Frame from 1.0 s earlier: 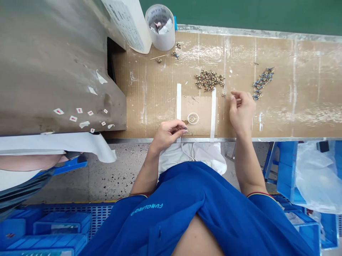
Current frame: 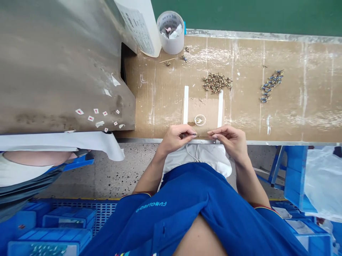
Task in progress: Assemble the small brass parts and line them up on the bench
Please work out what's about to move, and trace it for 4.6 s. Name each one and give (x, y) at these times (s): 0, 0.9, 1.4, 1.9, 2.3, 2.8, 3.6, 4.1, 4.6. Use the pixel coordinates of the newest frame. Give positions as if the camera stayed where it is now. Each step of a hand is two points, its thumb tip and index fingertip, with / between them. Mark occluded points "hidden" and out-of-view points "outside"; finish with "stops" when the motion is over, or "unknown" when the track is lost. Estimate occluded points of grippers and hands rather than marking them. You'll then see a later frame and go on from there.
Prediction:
small blue bead part: (196, 134) (197, 132) (197, 134) (196, 134) (198, 134) (198, 136) (263, 103) stops
small brass cap: (208, 134) (200, 132) (199, 134) (198, 134) (200, 134) (200, 136) (265, 104) stops
left hand: (196, 136)/(195, 137) (198, 134)/(196, 136) (196, 134)/(194, 138) (196, 134)/(194, 139) (199, 134)/(199, 136) (196, 134)/(195, 140) (80, 110)/(65, 111) unknown
right hand: (211, 133)/(211, 134) (198, 133)/(201, 133) (197, 135)/(200, 137) (197, 135)/(200, 138) (200, 134)/(202, 135) (198, 136)/(203, 140) (267, 100)/(273, 99) (273, 104)/(275, 105) (271, 104)/(270, 107)

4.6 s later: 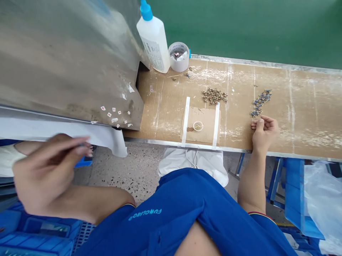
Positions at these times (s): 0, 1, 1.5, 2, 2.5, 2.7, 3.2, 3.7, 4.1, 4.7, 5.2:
thin wooden glue pick: hidden (201, 127) (199, 124) (200, 127) (201, 127) (196, 131) (194, 133) (194, 132) (202, 126) stops
small blue bead part: (87, 146) (188, 135) (190, 132) stops
left hand: (93, 142)/(88, 132) (189, 134)/(189, 136) (192, 132)/(190, 135) stops
right hand: (261, 116)/(261, 119) (201, 126)/(199, 128) (200, 121)/(198, 126) (199, 125)/(198, 129) (205, 126)/(202, 128) (200, 129)/(198, 131) (197, 131)/(195, 133) (197, 131)/(194, 135) (205, 124)/(203, 128) (219, 111)/(219, 107) (217, 105)/(215, 106)

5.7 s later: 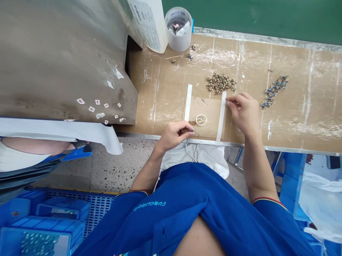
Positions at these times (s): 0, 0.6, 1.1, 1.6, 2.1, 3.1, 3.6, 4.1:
small brass cap: (226, 101) (200, 134) (199, 133) (198, 133) (198, 135) (199, 133) (198, 137) (201, 134)
right hand: (228, 103)/(225, 103) (200, 133)/(202, 133) (198, 133)/(199, 133) (198, 135)/(198, 136) (196, 136)/(199, 139) (199, 132)/(199, 134) (195, 137)/(199, 141) (202, 134)/(202, 137)

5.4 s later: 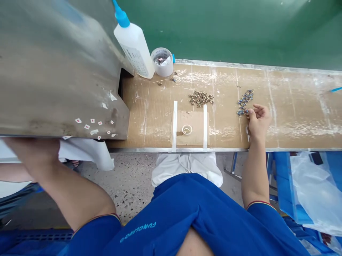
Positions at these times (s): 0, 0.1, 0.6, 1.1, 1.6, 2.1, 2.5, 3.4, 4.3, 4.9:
thin wooden glue pick: (191, 131) (191, 131) (191, 131) (191, 131) (191, 131) (191, 131) (190, 130) (188, 130) (183, 137) (190, 128)
small blue bead part: hidden hidden hidden (69, 165) (164, 136) (177, 141) (179, 138) stops
right hand: (248, 110)/(252, 108) (252, 110)/(254, 109) (253, 111)/(251, 112) (252, 116)/(252, 115) (233, 123)/(234, 125) (194, 131)/(194, 130) (192, 129)/(190, 128) (189, 127)/(188, 130) (187, 136)/(184, 138) (195, 128)/(193, 130)

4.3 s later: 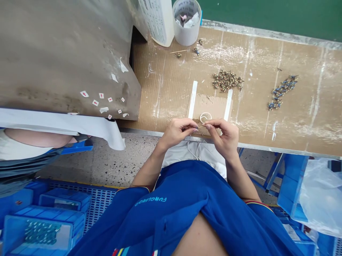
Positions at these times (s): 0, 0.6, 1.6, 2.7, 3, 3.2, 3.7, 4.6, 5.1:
thin wooden glue pick: (202, 126) (212, 116) hidden hidden hidden hidden hidden hidden hidden
small blue bead part: (197, 128) (196, 128) (197, 125) (196, 126) (196, 126) (200, 130) (203, 132) stops
small brass cap: hidden hidden (237, 84) (223, 118) (226, 117) (227, 125) (206, 133) stops
right hand: (207, 125)/(203, 127) (218, 117)/(215, 118) (235, 88)/(232, 91) (227, 119)/(223, 119) (228, 117)/(224, 118) (225, 126)/(225, 123) (207, 133)/(207, 132) (201, 134)/(204, 139) (205, 133)/(204, 134)

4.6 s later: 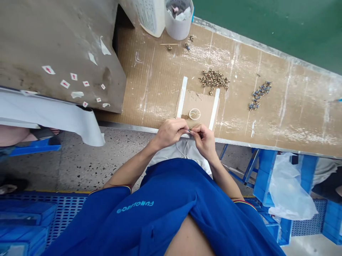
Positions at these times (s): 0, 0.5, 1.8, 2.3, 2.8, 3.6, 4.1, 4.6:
thin wooden glue pick: hidden hidden hidden hidden hidden (197, 115) (197, 115) (194, 121)
small blue bead part: (189, 131) (190, 129) (251, 109) (251, 109) (251, 109) hidden hidden hidden
small brass cap: (191, 131) (193, 129) (252, 109) (252, 109) (252, 109) hidden hidden hidden
small blue bead part: hidden hidden hidden hidden outside (186, 122) stops
right hand: (190, 130)/(192, 135) (194, 129)/(193, 130) (264, 111)/(262, 111) (261, 112)/(260, 112) (260, 115)/(260, 114) (200, 114)/(198, 114) (199, 112)/(196, 117) (201, 118)/(197, 121)

